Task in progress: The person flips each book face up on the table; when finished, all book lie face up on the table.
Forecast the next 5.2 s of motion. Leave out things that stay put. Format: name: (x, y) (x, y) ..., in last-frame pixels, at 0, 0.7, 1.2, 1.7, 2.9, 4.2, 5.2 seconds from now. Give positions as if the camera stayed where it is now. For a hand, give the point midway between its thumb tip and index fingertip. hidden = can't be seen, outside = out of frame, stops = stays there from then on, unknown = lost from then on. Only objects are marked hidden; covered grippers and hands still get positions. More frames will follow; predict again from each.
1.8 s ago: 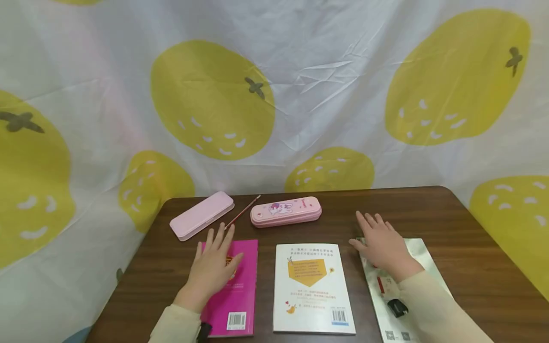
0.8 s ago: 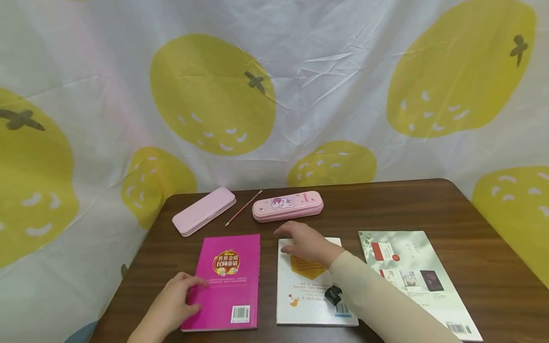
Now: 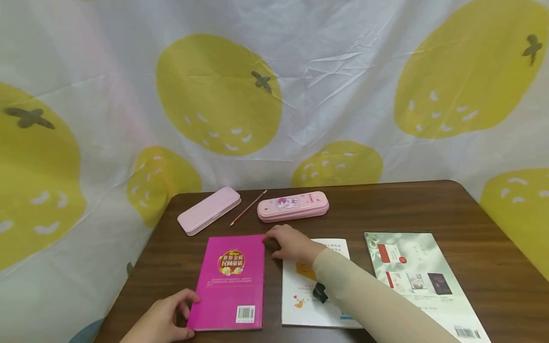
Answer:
magenta fairy tale book: (230, 279) (232, 280) (228, 280) (222, 265) (215, 243) (224, 276) (224, 276)
left hand: (205, 310) (204, 309) (203, 308) (188, 298) (167, 256) (188, 292) (200, 251)
right hand: (271, 243) (265, 242) (264, 239) (263, 232) (267, 222) (264, 249) (264, 286)

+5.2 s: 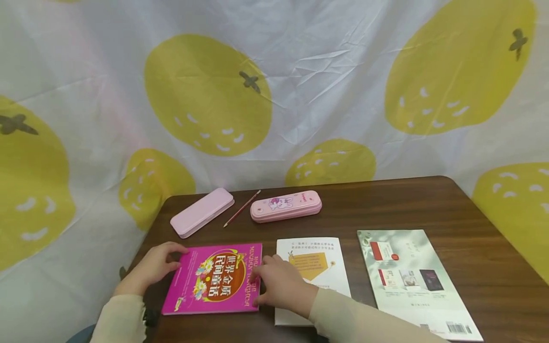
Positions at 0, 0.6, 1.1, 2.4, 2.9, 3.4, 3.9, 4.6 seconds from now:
left hand: (193, 253) (193, 254) (190, 265) (183, 301) (188, 303) (232, 281) (268, 286) (286, 305)
right hand: (256, 287) (257, 290) (261, 275) (255, 241) (255, 238) (301, 245) (336, 243) (337, 247)

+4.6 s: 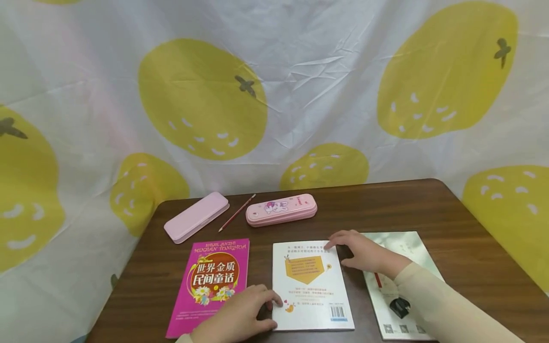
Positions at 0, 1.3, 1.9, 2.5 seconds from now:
white picture book with orange bear: (310, 283) (305, 274) (302, 255) (300, 242)
left hand: (283, 309) (276, 305) (261, 275) (259, 263)
right hand: (333, 250) (334, 240) (339, 227) (342, 219)

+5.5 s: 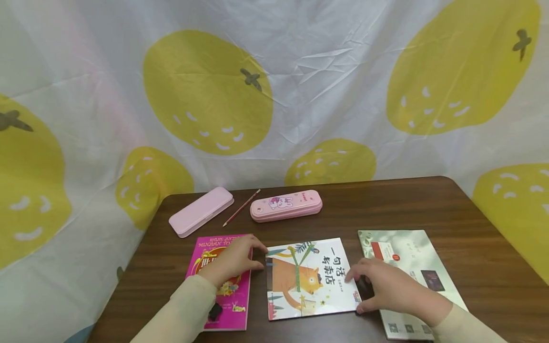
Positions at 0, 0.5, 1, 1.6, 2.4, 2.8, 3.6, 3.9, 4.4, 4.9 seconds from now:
left hand: (270, 254) (271, 258) (268, 263) (266, 282) (274, 298) (275, 298) (329, 287) (346, 292) (376, 301) (383, 307)
right hand: (349, 291) (349, 290) (351, 279) (346, 258) (332, 239) (333, 239) (392, 236) (412, 235) (422, 241) (422, 240)

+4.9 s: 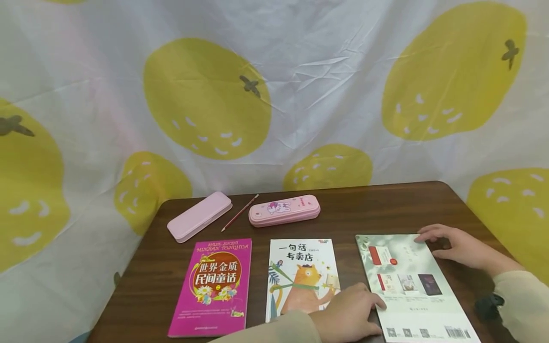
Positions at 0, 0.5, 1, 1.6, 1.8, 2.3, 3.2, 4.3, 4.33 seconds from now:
white and pale green magazine: (410, 285) (412, 284) (410, 278) (405, 264) (404, 254) (398, 240) (397, 265) (400, 272) (399, 272)
left hand: (381, 310) (380, 313) (377, 312) (361, 296) (359, 283) (350, 276) (349, 283) (359, 296) (359, 295)
right hand: (418, 243) (419, 240) (422, 236) (427, 228) (431, 218) (431, 208) (419, 236) (419, 249) (420, 249)

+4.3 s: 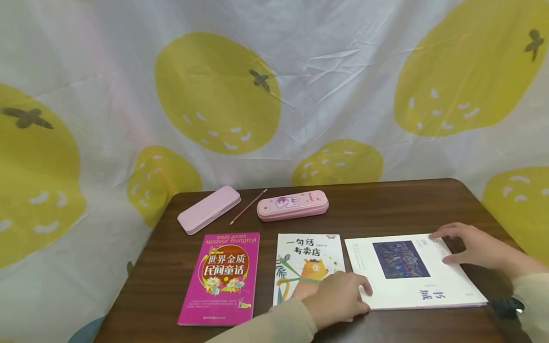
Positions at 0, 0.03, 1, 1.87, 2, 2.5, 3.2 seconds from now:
left hand: (367, 293) (366, 292) (350, 243) (351, 250) (351, 254) (357, 271) (371, 298)
right hand: (429, 247) (431, 248) (457, 281) (458, 273) (457, 268) (451, 254) (432, 238)

